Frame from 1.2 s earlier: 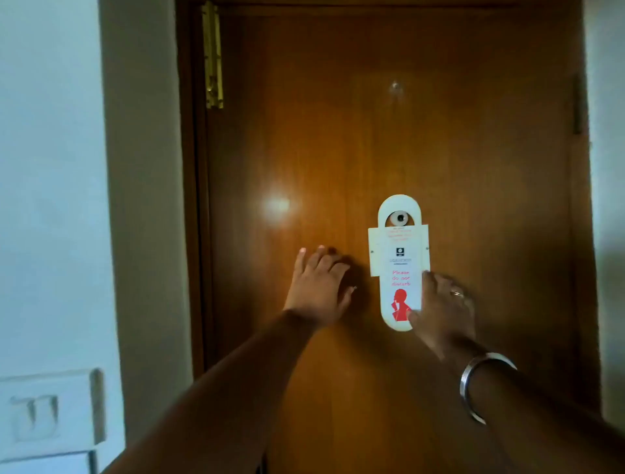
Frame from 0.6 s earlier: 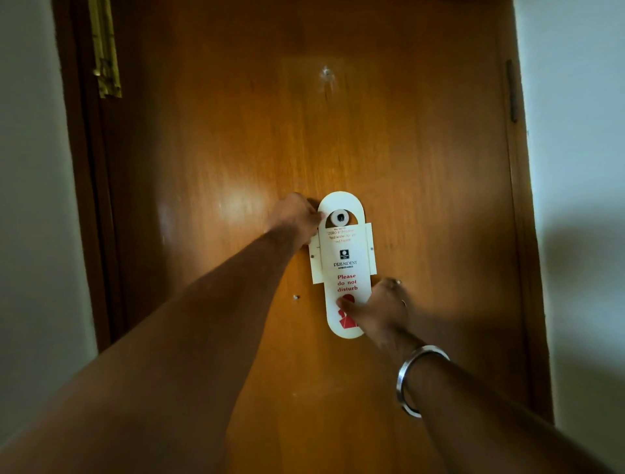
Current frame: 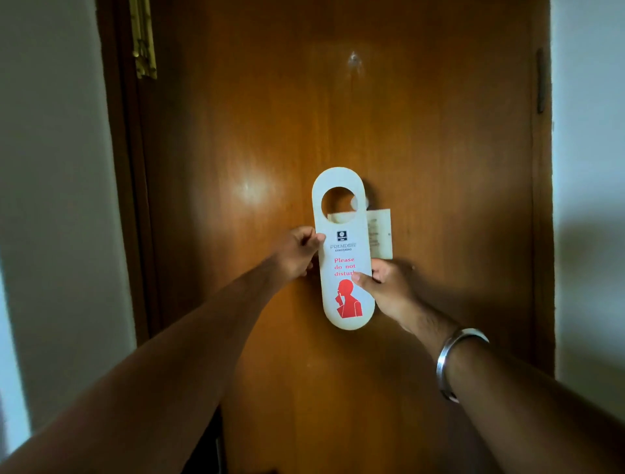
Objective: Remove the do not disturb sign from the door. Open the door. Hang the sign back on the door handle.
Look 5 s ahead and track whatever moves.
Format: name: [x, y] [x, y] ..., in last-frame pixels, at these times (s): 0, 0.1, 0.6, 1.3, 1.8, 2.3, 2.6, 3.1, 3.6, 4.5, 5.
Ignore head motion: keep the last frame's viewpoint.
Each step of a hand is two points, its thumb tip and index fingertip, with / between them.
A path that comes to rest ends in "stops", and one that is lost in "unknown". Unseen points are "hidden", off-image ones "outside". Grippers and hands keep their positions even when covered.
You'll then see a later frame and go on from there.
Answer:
white do not disturb sign: [343, 249] [322, 283] [199, 355] [126, 455] outside outside outside outside outside hidden hidden
brown wooden door: [347, 323] [347, 323] [347, 323] [347, 323] [346, 349] [369, 407] [390, 449] outside outside outside outside
left hand: [323, 233]/[323, 246] [304, 273]/[305, 281] [186, 371]/[182, 363] outside outside outside outside outside outside unknown
right hand: [351, 274]/[350, 268] [334, 306]/[333, 299] [240, 426]/[250, 427] outside outside outside outside unknown

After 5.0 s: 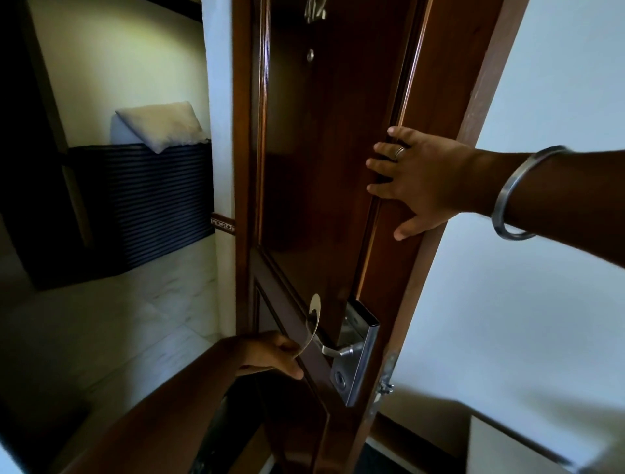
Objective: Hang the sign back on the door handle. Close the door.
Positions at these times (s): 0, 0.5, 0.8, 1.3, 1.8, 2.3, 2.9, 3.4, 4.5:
white do not disturb sign: [301, 348] [340, 360] [352, 366] [363, 364] [357, 367] [357, 367] hidden hidden hidden
brown wooden door: [332, 210] [334, 208] [337, 207] [335, 217] [337, 215] [321, 219] [192, 264] [145, 204] [143, 161]
left hand: [301, 378]/[301, 358] [335, 391]/[331, 359] [382, 390]/[337, 347] [377, 394]/[335, 341] [372, 340]/[349, 340] [353, 349]/[329, 350] [159, 361]/[157, 346] [25, 262]/outside outside
right hand: [392, 230]/[364, 180] [400, 229]/[375, 182] [406, 232]/[382, 185] [411, 235]/[384, 192] [414, 232]/[384, 186] [386, 240]/[360, 189] [145, 255]/[124, 200] [69, 222]/[39, 156] [2, 182]/outside

